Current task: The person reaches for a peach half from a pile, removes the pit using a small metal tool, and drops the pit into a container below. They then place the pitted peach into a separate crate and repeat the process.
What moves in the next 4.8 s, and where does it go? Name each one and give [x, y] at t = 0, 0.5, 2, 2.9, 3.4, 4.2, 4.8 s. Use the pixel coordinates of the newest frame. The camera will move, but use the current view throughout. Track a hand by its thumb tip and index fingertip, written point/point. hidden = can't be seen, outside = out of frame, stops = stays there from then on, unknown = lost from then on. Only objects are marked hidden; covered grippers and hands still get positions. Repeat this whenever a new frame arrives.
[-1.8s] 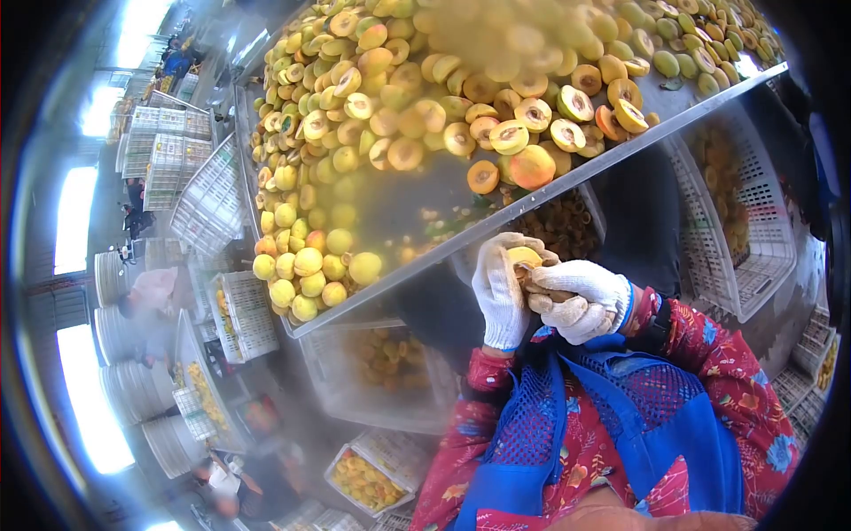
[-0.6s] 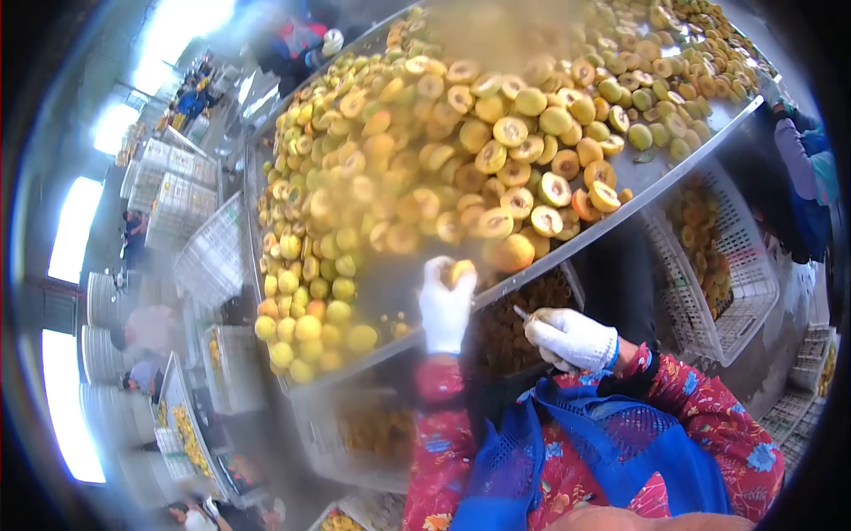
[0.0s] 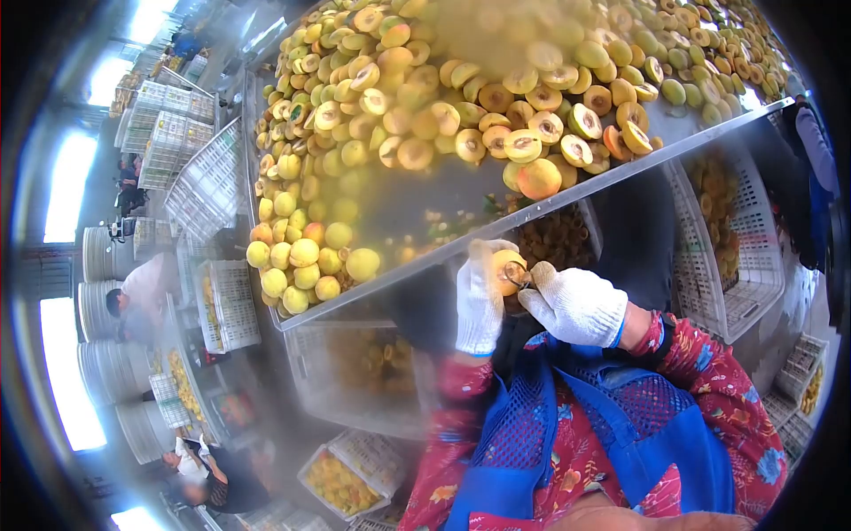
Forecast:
small metal pitting tool: [520, 280] [526, 289] [510, 242] [524, 257] [525, 272] [530, 280] [540, 284]
pale yellow peach half: [469, 145] [469, 145] [494, 235] [514, 255] [517, 264] [520, 273] [533, 272]
left hand: [475, 242]/[512, 250] [492, 254]/[516, 257] [464, 214]/[492, 213] [503, 245]/[508, 231] [484, 246]/[515, 240] [498, 250]/[520, 249] [516, 248]/[532, 254]
right hand: [526, 299]/[542, 289] [535, 279]/[545, 313] [518, 265]/[533, 257] [529, 277]/[539, 277] [529, 287]/[531, 280] [535, 301]/[545, 297] [536, 289]/[544, 318]

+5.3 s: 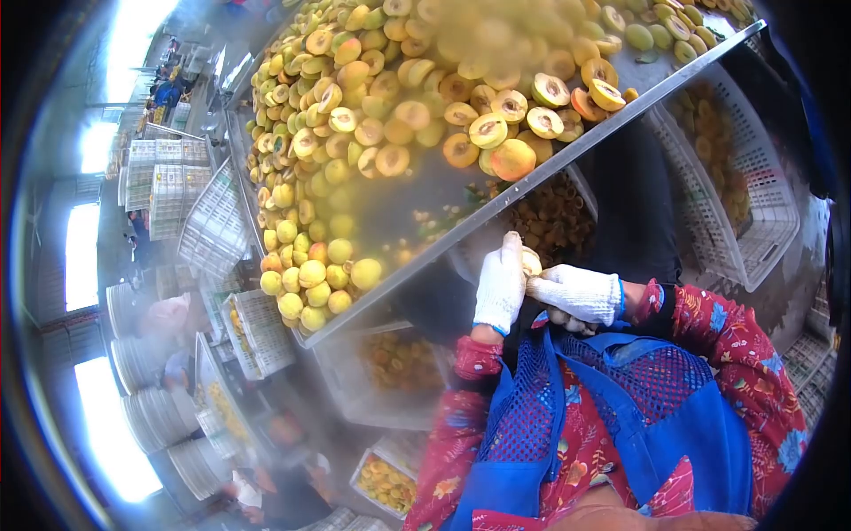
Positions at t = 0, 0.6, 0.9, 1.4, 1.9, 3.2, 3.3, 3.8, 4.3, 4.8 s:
small metal pitting tool: hidden hidden hidden hidden hidden [495, 232] [496, 235] [499, 262] [505, 243] [505, 244]
orange-yellow peach half: [460, 150] [460, 150] [460, 150] [460, 150] [460, 150] [475, 237] [480, 243] [497, 254] [445, 292] hidden
left hand: [511, 232]/[531, 260] [503, 237]/[529, 252] [515, 237]/[536, 254] [521, 241]/[538, 258] [507, 245]/[532, 246] [454, 221]/[474, 218] [451, 225]/[480, 222] [481, 247]/[491, 240] [424, 278]/[446, 274] [393, 148]/[393, 162]
right hand: [528, 280]/[543, 304] [525, 270]/[542, 297] [536, 271]/[546, 294] [540, 272]/[552, 294] [542, 267]/[543, 293] [504, 252]/[517, 247] [507, 261]/[517, 255] [505, 266]/[519, 294] [526, 239]/[535, 272] [517, 254]/[534, 275]

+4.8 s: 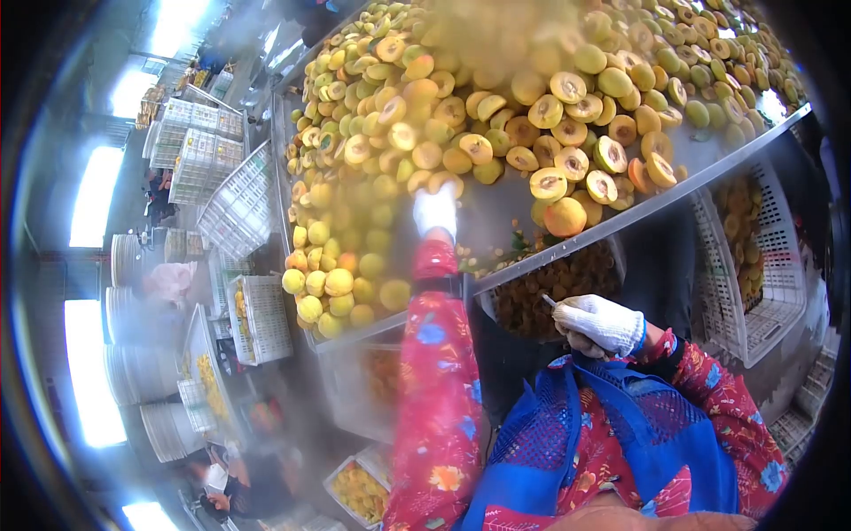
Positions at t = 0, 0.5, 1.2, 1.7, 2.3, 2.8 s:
small metal pitting tool: [549, 300] [532, 299] [548, 322] [540, 314] [561, 299] [542, 293]
yellow peach half: [456, 159] [516, 297] [545, 309] [487, 329] hidden hidden
orange-yellow peach half: [445, 185] [445, 185] [445, 185] [445, 185] [463, 179] [514, 283]
left hand: [450, 178]/[445, 190] [495, 279]/[520, 279] [528, 297]/[540, 297] [462, 316]/[503, 323] [467, 179]/[441, 173] [492, 263]/[519, 267]
right hand: [558, 312]/[569, 333] [540, 323]/[551, 314] [556, 320]/[561, 349] [563, 305]/[569, 340] [567, 312]/[573, 327] [550, 318]/[560, 311]

